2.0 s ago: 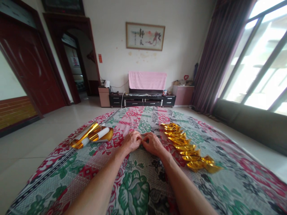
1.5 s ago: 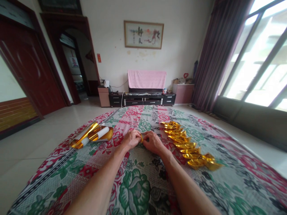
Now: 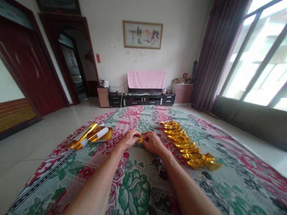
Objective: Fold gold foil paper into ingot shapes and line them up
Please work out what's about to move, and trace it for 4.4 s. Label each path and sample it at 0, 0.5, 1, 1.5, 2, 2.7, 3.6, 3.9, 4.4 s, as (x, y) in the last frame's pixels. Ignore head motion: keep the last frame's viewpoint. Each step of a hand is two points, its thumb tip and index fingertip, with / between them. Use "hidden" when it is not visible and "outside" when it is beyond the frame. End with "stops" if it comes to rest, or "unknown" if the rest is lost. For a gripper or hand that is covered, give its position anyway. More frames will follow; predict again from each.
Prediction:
right hand: (144, 142)/(142, 143) (145, 142)/(143, 142) (147, 140)/(144, 137) (147, 139)/(144, 139) (146, 137)/(145, 137) (146, 137)/(144, 140) (142, 142)/(140, 143) (141, 142)/(138, 143) (141, 140)/(140, 143)

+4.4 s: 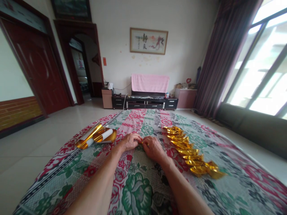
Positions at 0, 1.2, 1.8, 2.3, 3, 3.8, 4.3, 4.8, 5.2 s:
left hand: (136, 143)/(143, 145) (138, 140)/(142, 139) (137, 140)/(143, 143) (139, 141)/(143, 142) (138, 140)/(143, 142) (142, 142)/(145, 143) stops

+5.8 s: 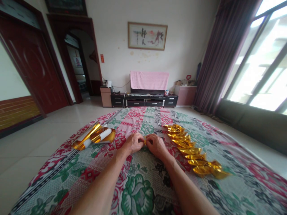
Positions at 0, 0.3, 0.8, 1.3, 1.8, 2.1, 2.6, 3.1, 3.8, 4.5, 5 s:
right hand: (149, 142)/(146, 144) (149, 142)/(146, 144) (150, 142)/(146, 142) (148, 142)/(146, 144) (148, 142)/(145, 144) (149, 141)/(145, 144) (149, 141)/(145, 143) (149, 140)/(146, 143) (150, 142)/(145, 143) (150, 141)/(145, 143) (152, 141)/(147, 134)

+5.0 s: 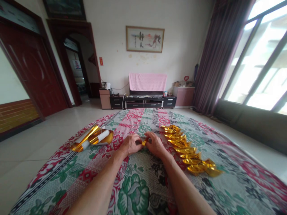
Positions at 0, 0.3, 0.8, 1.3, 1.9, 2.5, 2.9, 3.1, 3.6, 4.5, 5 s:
folded gold foil paper: (143, 142) (144, 142) (143, 143) (143, 142) (143, 140) (143, 139) (143, 138) stops
left hand: (142, 145)/(142, 144) (140, 143)/(143, 142) (139, 143)/(142, 143) (141, 142)/(143, 145) (141, 139)/(144, 140) (140, 137)/(143, 136) (139, 137)/(143, 135) (139, 137)/(143, 135) (139, 137)/(142, 136) (140, 136)/(142, 138) (141, 135)/(143, 134)
right hand: (149, 142)/(144, 135) (149, 140)/(144, 138) (148, 140)/(144, 142) (148, 143)/(144, 144) (148, 143)/(144, 143) (148, 138)/(144, 138) (148, 137)/(146, 137) (148, 137)/(145, 138) (148, 137)/(146, 138) (148, 137)/(145, 137) (148, 135)/(144, 134)

